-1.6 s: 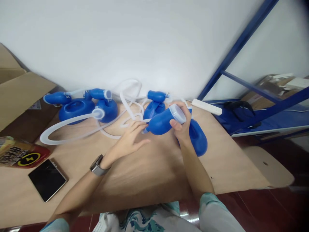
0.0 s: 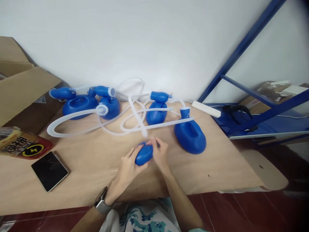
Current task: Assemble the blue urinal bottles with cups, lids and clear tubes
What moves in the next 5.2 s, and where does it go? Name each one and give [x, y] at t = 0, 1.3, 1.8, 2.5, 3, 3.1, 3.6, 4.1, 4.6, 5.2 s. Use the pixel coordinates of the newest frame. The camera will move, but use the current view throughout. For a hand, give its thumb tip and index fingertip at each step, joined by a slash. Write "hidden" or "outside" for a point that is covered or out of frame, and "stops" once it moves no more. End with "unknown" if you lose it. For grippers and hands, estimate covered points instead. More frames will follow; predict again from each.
blue urinal cup with handle: [144, 154] [129, 145] [132, 140] stops
blue urinal bottle: [190, 135] [190, 135] [189, 136] [192, 148] [194, 149] [194, 148] [196, 148] [201, 149] [196, 143] [195, 143]
white plastic ring: hidden hidden hidden hidden hidden hidden hidden [180, 126] [145, 155] [129, 141]
left hand: [147, 160]/[144, 145] [128, 152]/[127, 139] [132, 149]/[131, 139] [188, 122]/[190, 117] [185, 109]/[182, 113] [182, 105]/[182, 109] [186, 118]/[183, 119] [182, 119]/[176, 123] [149, 160]/[144, 162] [132, 145]/[131, 143]
right hand: [152, 136]/[148, 145] [159, 141]/[160, 140] [186, 113]/[188, 115] [192, 124]/[188, 125] [183, 128]/[182, 125] [182, 128]/[182, 125] [183, 129]/[192, 128] [188, 141]/[190, 134] [192, 134]/[192, 126] [135, 148]/[136, 141]

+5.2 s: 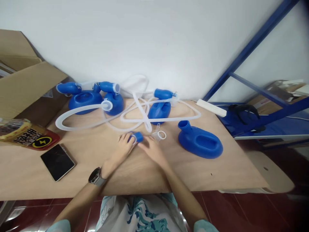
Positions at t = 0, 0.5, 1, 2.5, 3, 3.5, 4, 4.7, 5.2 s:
blue urinal cup with handle: [135, 138] [146, 146] [147, 148] [128, 142] [128, 142] [128, 142] [128, 142] [129, 145] [150, 145]
blue urinal bottle: [200, 141] [200, 141] [200, 141] [197, 139] [198, 144] [198, 146] [205, 143] [209, 143] [209, 143]
translucent lid with strap: [156, 136] [156, 136] [156, 136] [156, 136] [156, 136] [156, 136] [156, 136] [160, 148] [170, 146]
white plastic ring: [162, 135] [162, 135] [162, 135] [171, 134] [179, 130] [185, 129] [191, 129] stops
white plastic ring: [132, 137] [139, 142] [131, 143] [119, 147] [119, 147] [119, 147] [119, 147] [134, 160] [167, 146]
left hand: [135, 141]/[135, 139] [140, 144]/[140, 138] [138, 143]/[136, 132] [173, 139]/[176, 138] [184, 134]/[184, 124] [188, 139]/[192, 133] [155, 143]/[157, 139] [129, 148]/[126, 132] [152, 153]/[141, 139]
right hand: [138, 144]/[140, 137] [137, 154]/[145, 128] [148, 162]/[150, 137] [193, 138]/[196, 130] [197, 139]/[197, 133] [196, 142]/[195, 136] [206, 136]/[208, 131] [162, 143]/[162, 147] [176, 130]/[160, 132]

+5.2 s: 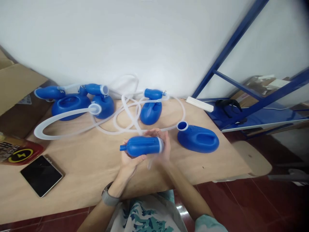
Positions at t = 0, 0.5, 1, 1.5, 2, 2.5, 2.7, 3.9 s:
blue urinal cup with handle: [142, 146] [146, 153] [152, 146] [156, 154] [145, 141] [143, 144] [142, 144] [119, 155]
translucent lid with strap: [161, 146] [165, 150] [169, 145] [166, 144] [155, 129] [152, 132] [150, 132] [128, 145]
left hand: [145, 154]/[133, 141] [153, 162]/[136, 146] [150, 155]/[145, 129] [149, 162]/[162, 154] [144, 151]/[147, 137] [141, 153]/[148, 141] [140, 153]/[146, 140] [114, 159]/[122, 145]
right hand: [166, 130]/[151, 133] [162, 131]/[147, 134] [159, 128]/[152, 141] [162, 126]/[147, 136] [161, 149]/[160, 143] [158, 142]/[160, 140] [158, 142]/[157, 143] [190, 132]/[192, 124]

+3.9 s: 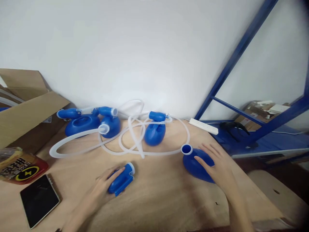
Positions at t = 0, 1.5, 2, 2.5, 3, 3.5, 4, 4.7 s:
blue urinal bottle: [200, 164] [189, 162] [189, 162] [189, 162] [189, 162] [189, 162] [176, 163] [187, 164]
clear flexible tube: [157, 154] [156, 146] [154, 148] [173, 141] [184, 144] [155, 163] [158, 182] [162, 212]
white plastic ring: [186, 150] [168, 147] [168, 147] [168, 147] [168, 147] [169, 164] [169, 179] [172, 145]
left hand: [114, 183]/[124, 168] [132, 120]/[134, 116] [130, 134]/[132, 126] unknown
right hand: [195, 156]/[196, 147] [179, 140]/[177, 135] [170, 138]/[179, 140] [208, 118]/[211, 121] [204, 140]/[201, 140] [159, 197]/[163, 192] [173, 181]/[167, 159] [175, 155]/[184, 151]

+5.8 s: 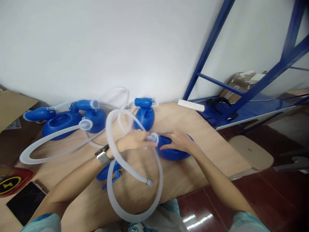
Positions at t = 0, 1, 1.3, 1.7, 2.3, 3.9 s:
right hand: [160, 148]/[159, 134] [161, 148]/[161, 135] [161, 146]/[164, 134] [171, 127]/[165, 125] [168, 140]/[163, 133] [167, 140]/[164, 134]

